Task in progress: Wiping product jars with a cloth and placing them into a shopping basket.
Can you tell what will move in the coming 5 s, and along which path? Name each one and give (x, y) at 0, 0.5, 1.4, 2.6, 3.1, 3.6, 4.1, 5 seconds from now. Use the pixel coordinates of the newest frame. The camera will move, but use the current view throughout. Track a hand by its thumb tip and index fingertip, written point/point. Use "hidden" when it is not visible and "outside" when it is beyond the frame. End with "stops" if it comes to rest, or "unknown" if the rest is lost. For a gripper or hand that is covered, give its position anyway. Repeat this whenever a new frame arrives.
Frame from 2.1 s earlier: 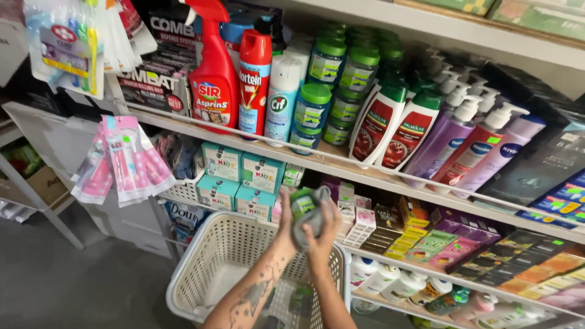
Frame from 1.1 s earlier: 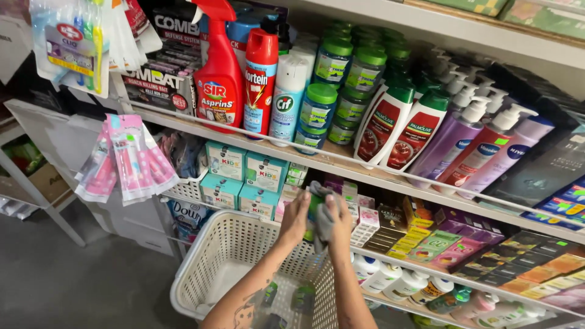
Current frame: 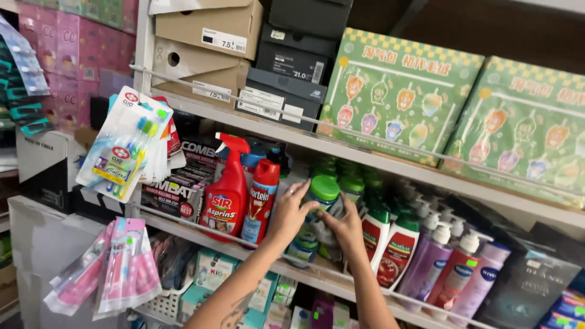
gray cloth: (333, 218) (327, 239) (319, 277) outside outside outside outside outside
left hand: (319, 205)/(310, 180) (316, 205)/(302, 187) (313, 249)/(305, 243) outside outside outside (292, 319)/(297, 326) outside
right hand: (314, 214)/(335, 191) (324, 219)/(338, 203) (317, 260)/(321, 252) outside outside outside outside outside

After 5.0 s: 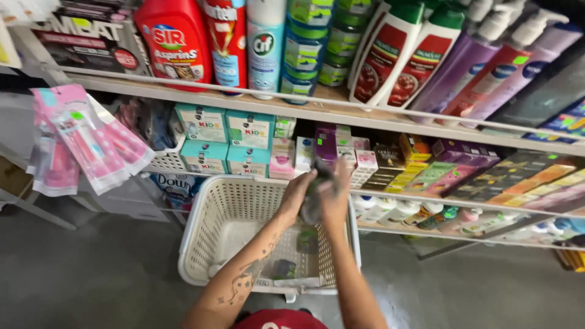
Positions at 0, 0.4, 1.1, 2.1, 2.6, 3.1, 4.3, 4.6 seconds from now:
gray cloth: (315, 195) (324, 188) (301, 190) (330, 175) (315, 179) (314, 173) (346, 167) (342, 183)
clear jar with green lid: (311, 196) (319, 201) (318, 183) (322, 183) (315, 184) hidden (327, 177) (320, 172)
left hand: (317, 172)/(322, 177) (301, 159)/(309, 177) (291, 166)/(310, 175) (307, 161)/(302, 158) (306, 173)/(314, 178) (296, 159)/(320, 158) (308, 159)/(307, 154) (288, 148)/(295, 156)
right hand: (323, 182)/(345, 160) (337, 183)/(339, 168) (296, 200)/(302, 179) (326, 177)/(327, 171) (307, 191)/(313, 173) (297, 191)/(314, 164) (337, 162)/(346, 148) (327, 184)/(337, 161)

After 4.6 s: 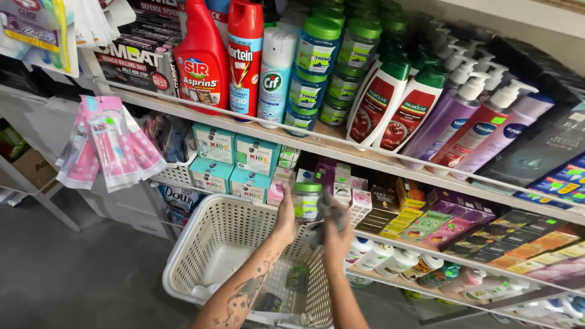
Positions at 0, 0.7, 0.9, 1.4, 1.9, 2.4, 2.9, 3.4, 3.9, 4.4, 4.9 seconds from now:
gray cloth: (330, 215) (357, 142) (348, 133) (354, 139) (335, 164) (318, 232) outside (283, 324) (290, 294) (320, 260) (313, 250)
clear jar with green lid: (306, 200) (344, 125) (336, 115) (331, 123) (329, 125) (336, 129) stops
clear jar with green lid: (268, 302) hidden hidden hidden hidden hidden outside (275, 319) (277, 286) (294, 241) (308, 233)
left hand: (284, 176)/(292, 185) (341, 145)/(331, 104) (334, 133)/(324, 98) (322, 130)/(323, 113) (325, 147)/(320, 127) (302, 219)/(310, 212) (278, 315)/(271, 315) (282, 310)/(273, 304) (278, 295)/(279, 272) (299, 265)/(294, 222) (313, 231)/(311, 223)
right hand: (315, 214)/(327, 193) (337, 149)/(365, 117) (333, 139)/(357, 111) (338, 142)/(352, 133) (331, 172)/(338, 136) (305, 236)/(312, 222) (289, 318)/(292, 317) (284, 305)/(279, 313) (288, 275)/(287, 277) (323, 241)/(329, 235) (325, 229)/(331, 225)

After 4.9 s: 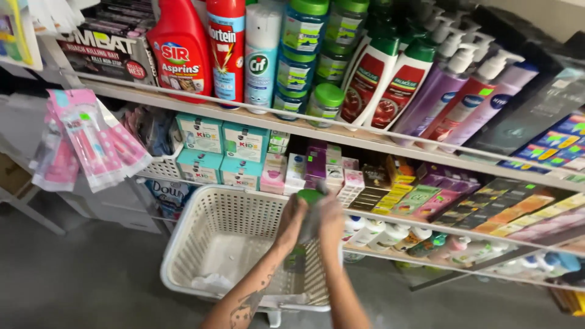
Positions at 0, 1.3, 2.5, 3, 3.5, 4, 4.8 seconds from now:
gray cloth: (314, 219) (341, 213) (309, 197) (330, 202) (341, 193) (322, 188) (333, 187)
clear jar with green lid: (308, 205) (313, 210) (300, 191) (318, 188) (320, 178) (307, 180) (307, 176)
left hand: (312, 202)/(309, 196) (314, 201)/(316, 196) (275, 169)/(298, 181) (302, 170)/(318, 177) (332, 181)/(335, 178) (344, 204)/(322, 171) (309, 175)/(313, 164)
right hand: (324, 199)/(328, 195) (350, 201)/(348, 185) (315, 174)/(317, 168) (343, 186)/(333, 178) (343, 194)/(353, 174) (316, 191)/(319, 163) (338, 163)/(325, 157)

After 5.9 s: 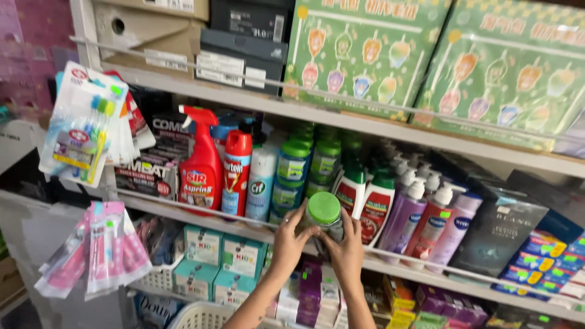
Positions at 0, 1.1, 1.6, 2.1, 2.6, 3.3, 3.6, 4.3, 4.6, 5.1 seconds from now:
gray cloth: (326, 245) (323, 234) (325, 235) outside outside outside (289, 327) outside outside outside
clear jar with green lid: (324, 216) (317, 194) (319, 196) (323, 199) stops
clear jar with green lid: hidden hidden hidden hidden outside (265, 323) (282, 313) outside outside (272, 307)
left hand: (319, 231)/(307, 202) (308, 218)/(305, 198) (306, 224)/(306, 200) outside outside outside outside/(289, 310) (296, 307)/(297, 310) (279, 314)/(293, 322) (256, 290)/(275, 288)
right hand: (317, 233)/(341, 209) (316, 235)/(326, 213) (317, 240)/(325, 217) outside outside outside/(295, 328) outside/(293, 301) (316, 313)/(316, 300) outside/(298, 308) outside/(281, 328)

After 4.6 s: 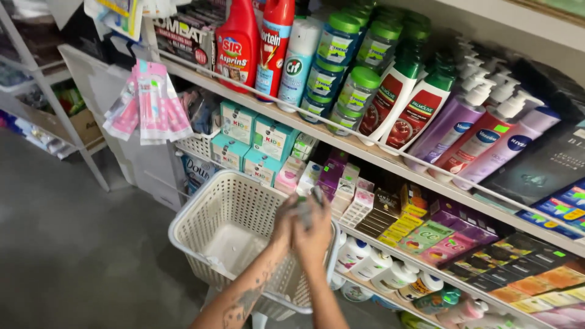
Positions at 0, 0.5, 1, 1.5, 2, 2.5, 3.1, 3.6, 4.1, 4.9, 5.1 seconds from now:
gray cloth: (305, 209) (287, 223) (297, 190) (292, 220) (314, 189) (345, 200) (333, 216) (309, 228) (312, 224) (315, 201) (317, 193)
clear jar with green lid: (300, 212) (294, 186) (289, 199) (301, 196) (311, 190) (326, 192) (323, 201) (314, 204) (314, 198) (310, 191) (306, 201)
left hand: (293, 193)/(305, 203) (275, 170)/(294, 174) (281, 166)/(296, 185) (286, 165)/(304, 177) (315, 174)/(321, 178) (323, 173)/(327, 172) (321, 186)/(324, 180) (300, 168)/(321, 182) (304, 173)/(322, 180) (288, 165)/(313, 174) (303, 173)/(321, 171)
right hand: (293, 210)/(310, 191) (303, 209)/(292, 204) (301, 179)/(306, 181) (321, 190)/(316, 181) (305, 191)/(321, 173) (342, 194)/(343, 186) (341, 203)/(336, 196) (341, 203)/(331, 197) (339, 195)/(328, 188) (312, 194)/(328, 177) (314, 193)/(320, 178)

